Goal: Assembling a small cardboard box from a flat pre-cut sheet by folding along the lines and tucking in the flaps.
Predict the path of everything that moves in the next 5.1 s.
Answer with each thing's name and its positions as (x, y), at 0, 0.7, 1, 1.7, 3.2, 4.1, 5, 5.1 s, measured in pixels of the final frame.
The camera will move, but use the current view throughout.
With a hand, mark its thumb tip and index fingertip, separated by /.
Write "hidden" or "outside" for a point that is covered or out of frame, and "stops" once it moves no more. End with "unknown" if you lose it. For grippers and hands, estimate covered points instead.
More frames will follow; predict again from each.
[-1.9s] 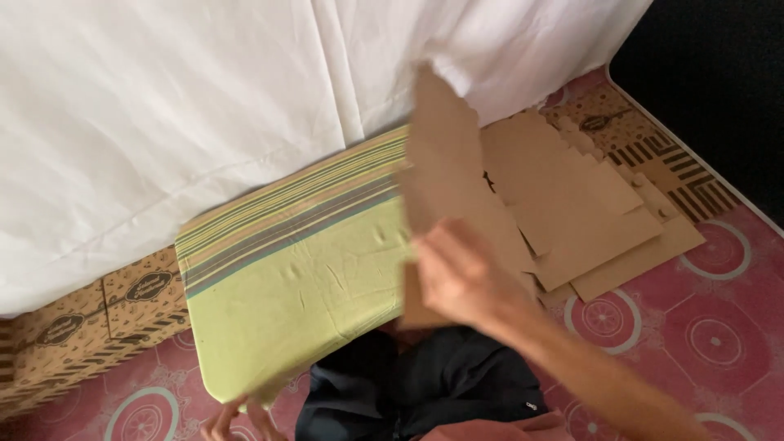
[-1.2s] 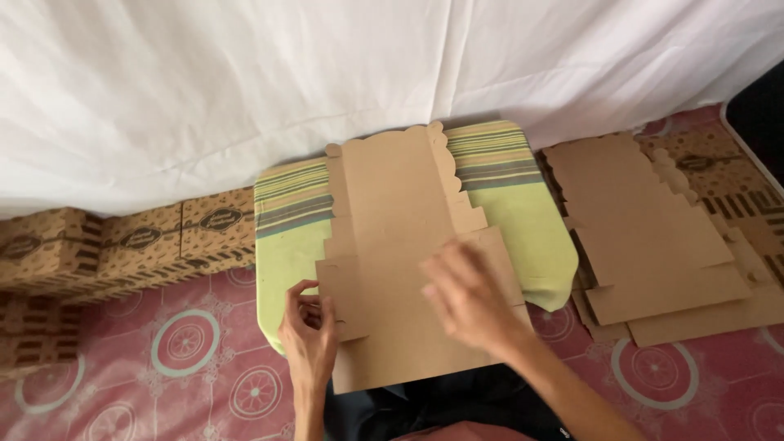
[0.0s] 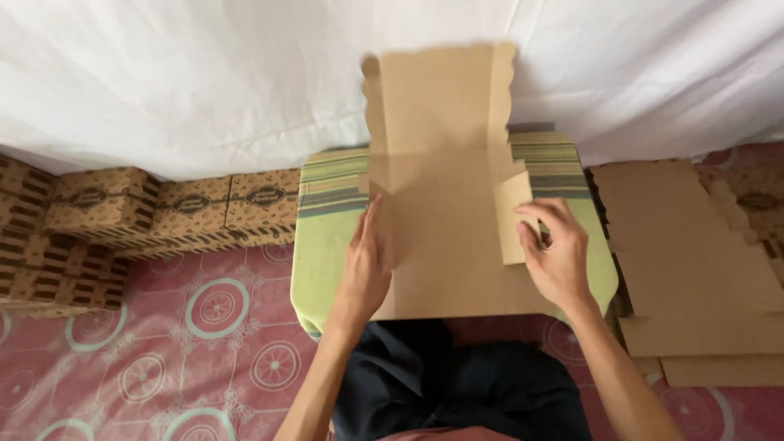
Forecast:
left hand: (378, 246)/(380, 195) (378, 264)/(368, 226) (392, 244)/(393, 209) (418, 233)/(395, 203) (478, 285)/(466, 209) (473, 284)/(464, 211) stops
right hand: (523, 224)/(516, 209) (530, 246)/(524, 202) (532, 225)/(509, 187) (467, 244)/(480, 202) (486, 263)/(478, 225) (480, 251)/(473, 213) (471, 211)/(467, 173) (472, 211)/(466, 174)

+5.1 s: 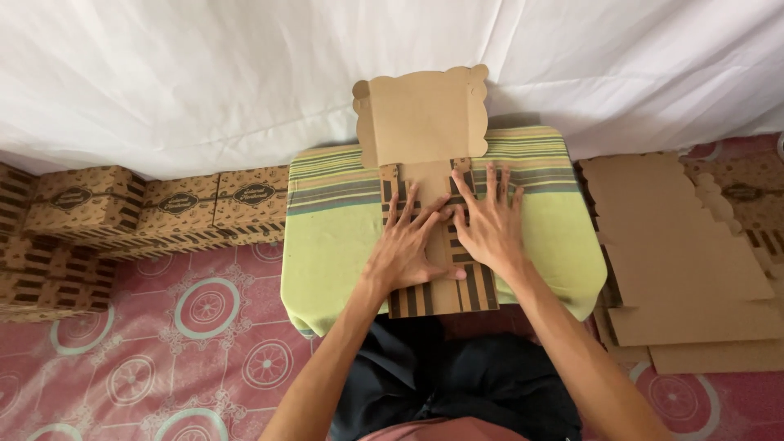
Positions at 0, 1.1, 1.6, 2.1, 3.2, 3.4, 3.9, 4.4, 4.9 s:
flat die-cut cardboard box sheet: (430, 195) (429, 201) (434, 213) stops
small table with green striped cloth: (437, 224) (442, 228) (448, 241) stops
left hand: (466, 283)/(451, 213) (346, 211)/(313, 194) (348, 218)/(314, 200) (439, 235)/(416, 195) (472, 284)/(463, 227) (471, 285)/(464, 227) (476, 294)/(462, 227) (479, 289)/(460, 230) (481, 295)/(459, 230)
right hand: (461, 210)/(455, 173) (459, 214)/(454, 181) (463, 224)/(458, 190) (464, 220)/(458, 187) (473, 263)/(465, 227) (474, 258)/(467, 223) (469, 262)/(467, 228) (467, 239)/(461, 202) (466, 230)/(460, 194)

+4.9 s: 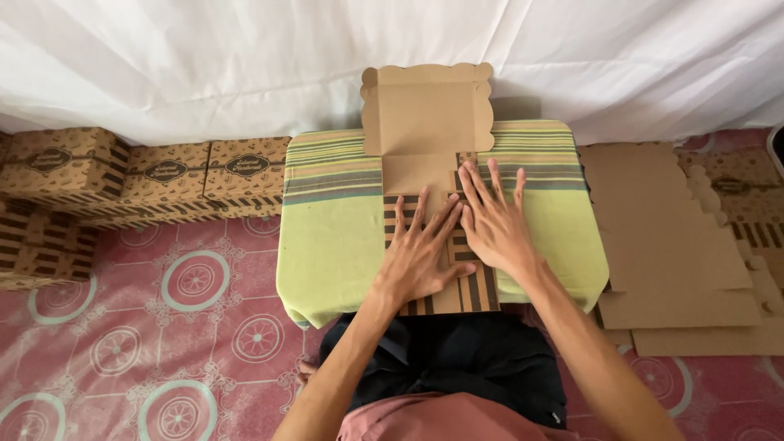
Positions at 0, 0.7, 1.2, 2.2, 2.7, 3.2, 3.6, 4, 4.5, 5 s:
left hand: (480, 273)/(460, 206) (431, 272)/(443, 246) (372, 296)/(387, 284) (383, 302)/(365, 264) (390, 247)/(389, 232) (417, 272)/(399, 237) (416, 273)/(396, 237) (418, 291)/(401, 256) stops
right hand: (467, 207)/(463, 169) (471, 293)/(457, 257) (547, 291)/(520, 270) (513, 286)/(512, 271) (501, 256)/(492, 239) (470, 269)/(459, 240) (477, 268)/(466, 238) (475, 283)/(469, 263) (462, 307)/(462, 276) (470, 310)/(461, 281)

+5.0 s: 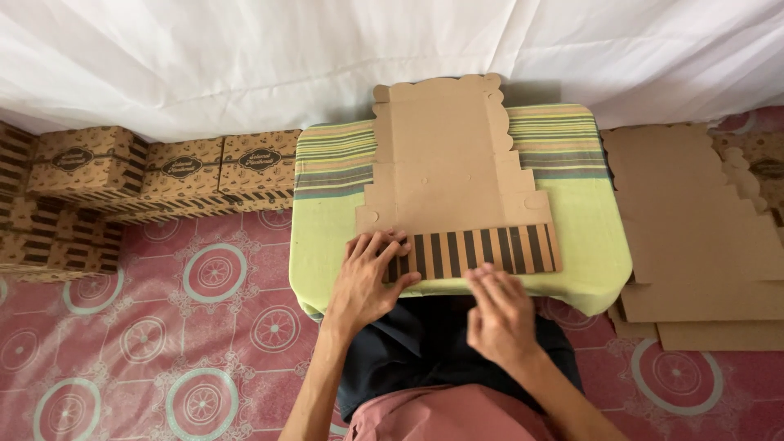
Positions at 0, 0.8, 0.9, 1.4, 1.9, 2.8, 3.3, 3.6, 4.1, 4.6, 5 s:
left hand: (421, 277)/(406, 248) (418, 269)/(402, 254) (418, 268)/(401, 253) (468, 250)/(462, 204) (419, 249)/(420, 207) (455, 237)/(445, 196) (419, 240)/(417, 201) (418, 237)/(418, 201) (421, 187)/(424, 174) (418, 193)/(419, 181) (417, 191)/(419, 179)
right hand: (480, 300)/(470, 271) (453, 259)/(436, 250) (455, 257)/(448, 212) (462, 264)/(461, 199) (439, 261)/(442, 203) (476, 242)/(464, 207) (474, 243)/(470, 204) (470, 228)/(468, 186) (458, 218)/(468, 175) stops

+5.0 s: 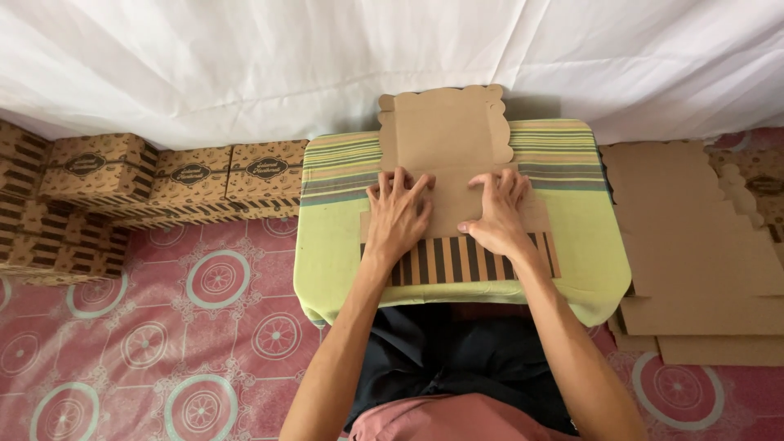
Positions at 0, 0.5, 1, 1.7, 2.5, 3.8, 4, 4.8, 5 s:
right hand: (461, 229)/(475, 188) (464, 214)/(468, 177) (482, 142)/(450, 136) (485, 131)/(445, 134) (514, 141)/(463, 136) (493, 197)/(485, 185) (486, 204)/(474, 185) (479, 208)/(474, 187) (476, 208)/(471, 187)

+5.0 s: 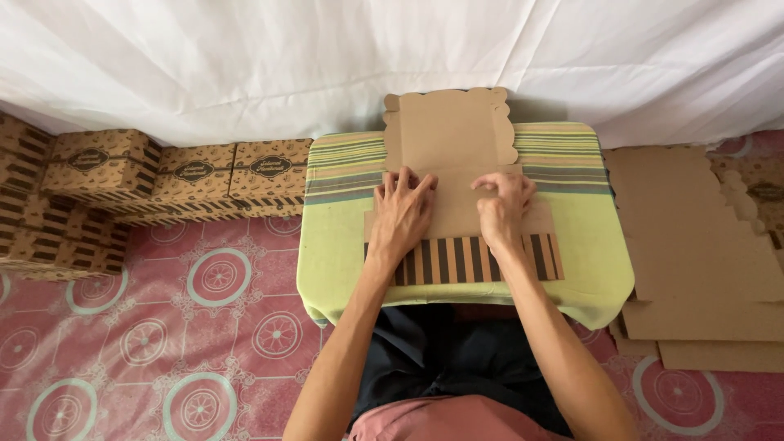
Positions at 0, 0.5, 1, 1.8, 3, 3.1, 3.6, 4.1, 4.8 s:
left hand: (427, 193)/(429, 193) (428, 193)/(430, 191) (429, 193)/(429, 191) (432, 185)/(428, 188) (428, 182)/(424, 185) (428, 183)/(424, 186) (430, 188)/(436, 186) (399, 175)/(401, 171) (451, 203)/(455, 198)
right hand: (480, 210)/(474, 189) (478, 210)/(473, 190) (474, 197)/(470, 187) (468, 185)/(469, 190) (469, 185)/(474, 187) (471, 183)/(475, 186) (481, 182)/(479, 178) (524, 164)/(524, 159) (459, 199)/(454, 172)

